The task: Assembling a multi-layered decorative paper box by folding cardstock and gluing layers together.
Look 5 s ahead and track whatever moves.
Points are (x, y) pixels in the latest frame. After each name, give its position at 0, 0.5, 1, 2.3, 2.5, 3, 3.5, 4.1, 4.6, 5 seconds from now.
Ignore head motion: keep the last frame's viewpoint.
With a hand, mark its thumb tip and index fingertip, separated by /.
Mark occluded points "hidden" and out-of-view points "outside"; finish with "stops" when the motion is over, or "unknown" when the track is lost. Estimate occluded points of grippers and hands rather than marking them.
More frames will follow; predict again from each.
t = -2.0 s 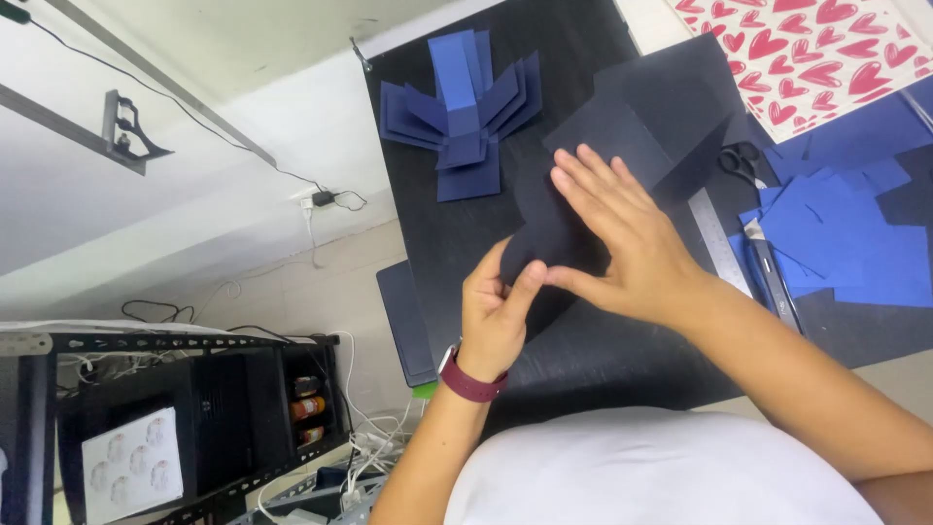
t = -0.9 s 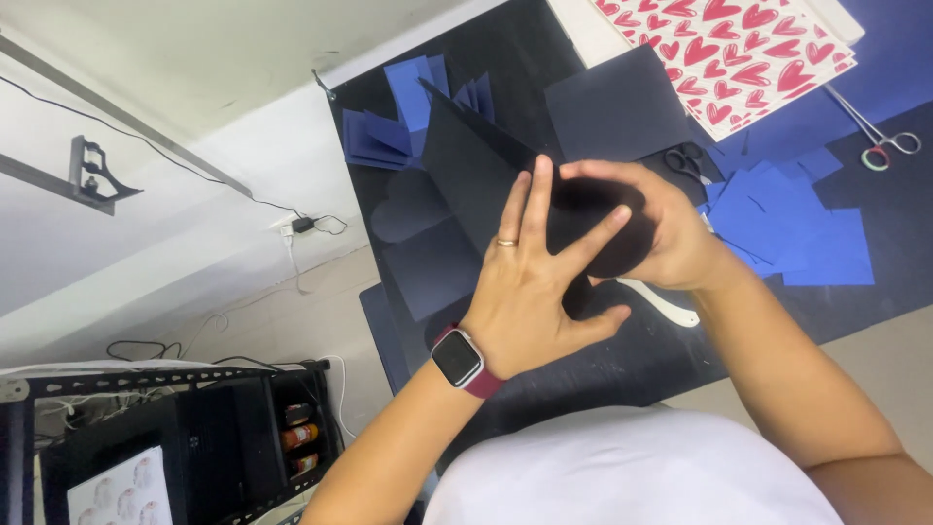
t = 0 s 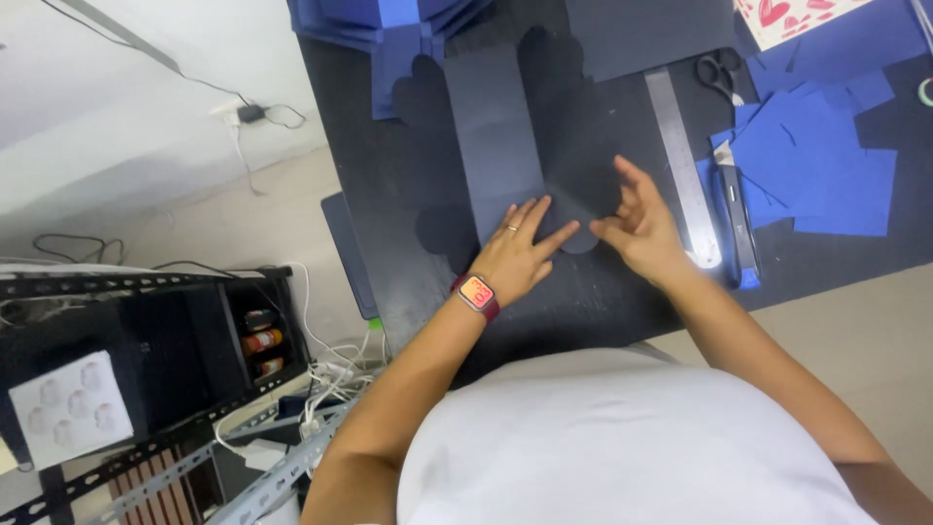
dark navy cardstock box template with heart-shaped corners: (499, 146) (499, 151) (497, 153) (560, 154) (543, 163) (545, 154) (498, 159) (515, 231) (512, 239) (525, 238)
left hand: (548, 262)/(577, 224) (555, 244)/(549, 197) (554, 249)/(530, 182) (484, 240)/(482, 205) (450, 219)/(475, 204) (465, 207)/(484, 194) (484, 185)/(495, 159) (494, 143)/(476, 125) (494, 144)/(477, 130) (501, 138)/(485, 139)
right hand: (599, 229)/(618, 165) (582, 215)/(584, 191) (587, 220)/(585, 206) (491, 221)/(476, 121) (482, 228)/(477, 149) (473, 224)/(466, 136) (481, 195)/(465, 120) (524, 145)/(513, 133) (524, 119)/(507, 126) (536, 93)/(524, 103)

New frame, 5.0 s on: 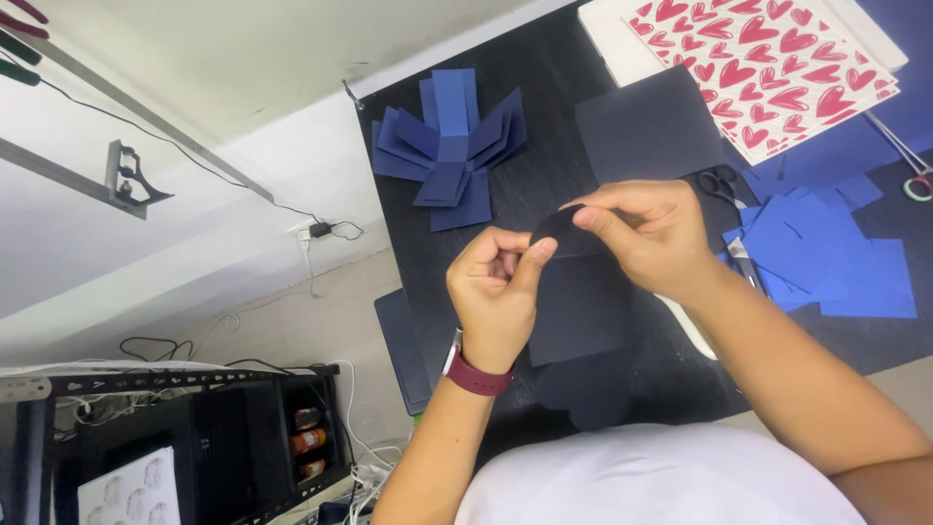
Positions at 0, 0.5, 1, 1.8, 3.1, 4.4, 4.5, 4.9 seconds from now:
dark navy cardstock box template with heart-shaped corners: (577, 311) (559, 286) (562, 304) (566, 323) (562, 318) (607, 344) (606, 348) (609, 330)
white bone folder: (690, 328) (690, 328) (678, 315) (669, 303) (587, 231) (622, 237) (654, 235) (654, 235)
left hand: (555, 239)/(543, 240) (538, 193)/(523, 193) (542, 200)/(535, 190) (562, 270)/(553, 250) (562, 271)/(540, 246) (518, 265)/(531, 247) (540, 289)/(542, 253) (544, 267)/(547, 257)
right hand: (578, 208)/(569, 215) (587, 210)/(586, 206) (576, 231)/(581, 237) (682, 330)/(673, 299) (575, 237)/(581, 232) (636, 217)/(616, 216) (663, 238)/(632, 234) (706, 275)/(685, 239)

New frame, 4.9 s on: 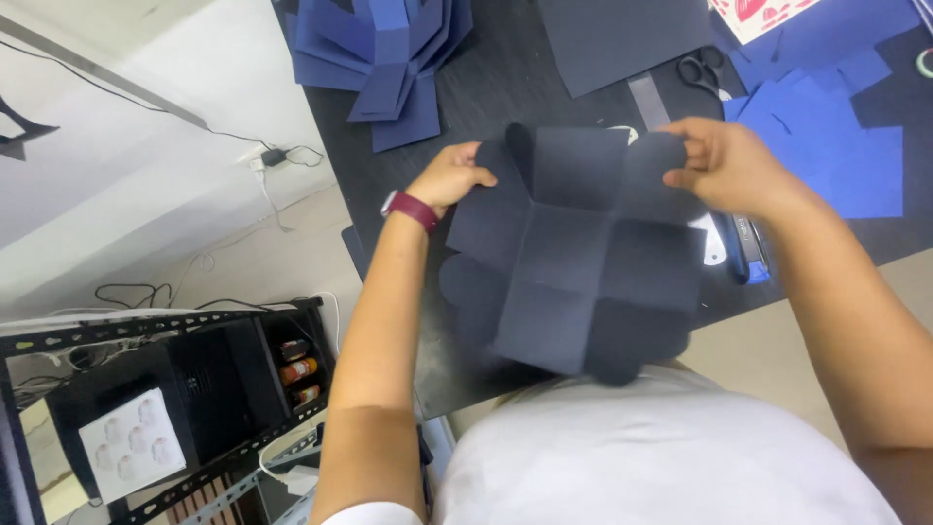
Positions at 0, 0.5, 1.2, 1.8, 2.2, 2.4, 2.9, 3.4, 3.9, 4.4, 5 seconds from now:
dark navy cardstock box template with heart-shaped corners: (566, 248) (551, 235) (559, 224) (573, 224) (528, 214) (521, 208) (525, 219) (546, 255) (576, 242) (560, 211) (549, 221)
left hand: (495, 182)/(497, 170) (460, 218)/(464, 189) (463, 222)/(479, 207) (477, 211)/(481, 202) (418, 239)/(442, 245) (385, 251)/(391, 275) (433, 219)/(422, 195) (468, 274)/(474, 247) (486, 266)/(499, 248) (501, 250)/(512, 243) (482, 257)/(478, 254)
right hand: (670, 179)/(649, 138) (492, 171)/(503, 129) (479, 218)/(485, 186) (497, 208)/(499, 217) (618, 193)/(623, 149) (638, 202)/(657, 151) (540, 224)/(532, 189) (467, 281)/(462, 188) (490, 266)/(500, 206) (491, 249)/(489, 221) (485, 257)/(484, 255)

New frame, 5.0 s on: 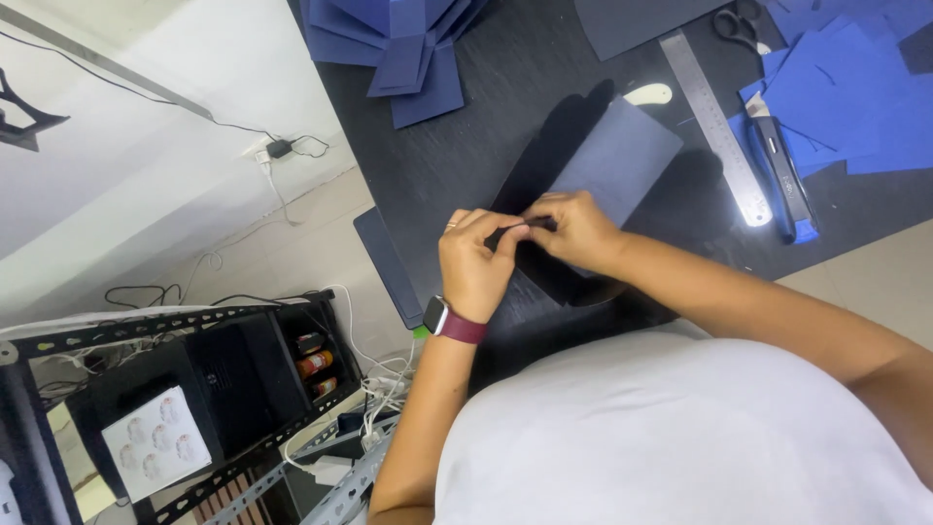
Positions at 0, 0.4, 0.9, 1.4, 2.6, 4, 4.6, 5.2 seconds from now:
dark navy cardstock box template with heart-shaped corners: (590, 187) (626, 153) (595, 174) (586, 178) (598, 168) (597, 169) (598, 168) (601, 143)
white bone folder: (644, 95) (644, 95) (644, 95) (644, 95) (557, 194) (565, 227) (546, 174) (625, 269)
left hand: (527, 226)/(523, 223) (504, 222)/(512, 220) (521, 256)/(525, 229) (546, 262)/(539, 233) (550, 261)/(536, 227) (534, 268)/(532, 244) (535, 269)/(531, 252) (502, 262)/(478, 256)
right hand: (523, 229)/(523, 226) (533, 190)/(524, 198) (548, 221)/(532, 203) (561, 239)/(543, 227) (570, 245)/(557, 203) (565, 266)/(565, 240) (543, 217)/(539, 179) (643, 294)/(613, 269)

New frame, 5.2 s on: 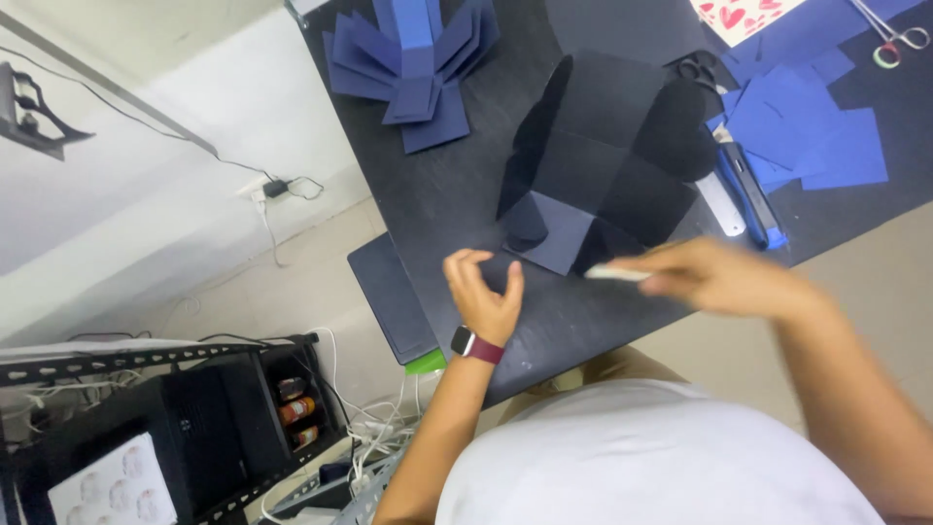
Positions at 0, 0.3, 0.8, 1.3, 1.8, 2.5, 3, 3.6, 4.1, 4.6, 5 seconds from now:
dark navy cardstock box template with heart-shaped corners: (598, 168) (598, 168) (603, 141) (595, 202) (606, 180) (620, 189) (593, 204) (577, 184) (561, 206) (547, 209) (540, 225)
white bone folder: (624, 273) (753, 136) (778, 142) stops
left hand: (513, 262)/(491, 257) (492, 139)/(470, 126) (551, 107)/(543, 88) (512, 212)/(509, 187) (532, 221)/(540, 186) (546, 225)/(530, 208) (534, 225)/(525, 227) (494, 235)/(502, 228) (520, 274)/(512, 246) (522, 267)/(520, 240) (509, 253)/(522, 239)
right hand: (647, 281)/(617, 264) (777, 146)/(756, 132) (650, 218)/(635, 193) (575, 166)/(566, 136) (534, 218)/(540, 144) (536, 224)/(531, 195) (540, 225)/(532, 208) (527, 217)/(526, 220) (540, 252)/(526, 240) (537, 254)/(523, 236) (683, 310)/(662, 320)

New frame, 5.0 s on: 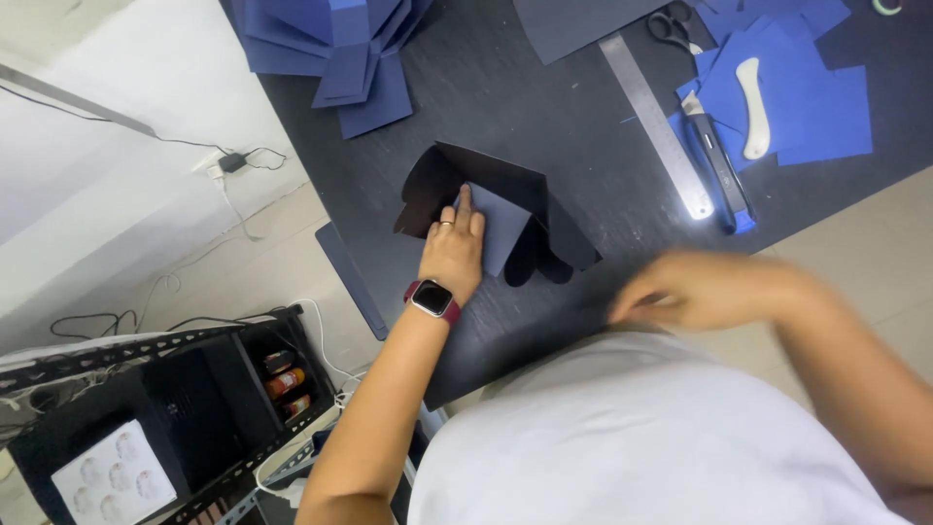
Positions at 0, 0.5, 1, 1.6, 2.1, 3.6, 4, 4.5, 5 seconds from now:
dark navy cardstock box template with heart-shaped corners: (493, 211) (496, 212) (500, 197) (516, 180) (518, 181) (521, 180) (514, 189) stops
white bone folder: (754, 108) (739, 95) (464, 262) (470, 189) (477, 204) (470, 198) (485, 237) (494, 229) (467, 217)
left hand: (461, 244)/(475, 227) (475, 254)/(477, 222) (476, 259)/(476, 228) (475, 261)/(472, 248) (469, 264)/(471, 253) (470, 265)/(471, 242) (456, 227)/(424, 209) (468, 262)/(458, 262) (475, 258)/(454, 239)
right hand: (630, 319)/(610, 326) (745, 119)/(756, 93) (518, 280)/(506, 263) (480, 221)/(483, 203) (497, 234)/(483, 206) (485, 230)/(477, 196) (507, 275)/(490, 239) (512, 235)/(509, 233) (489, 220)/(476, 217)

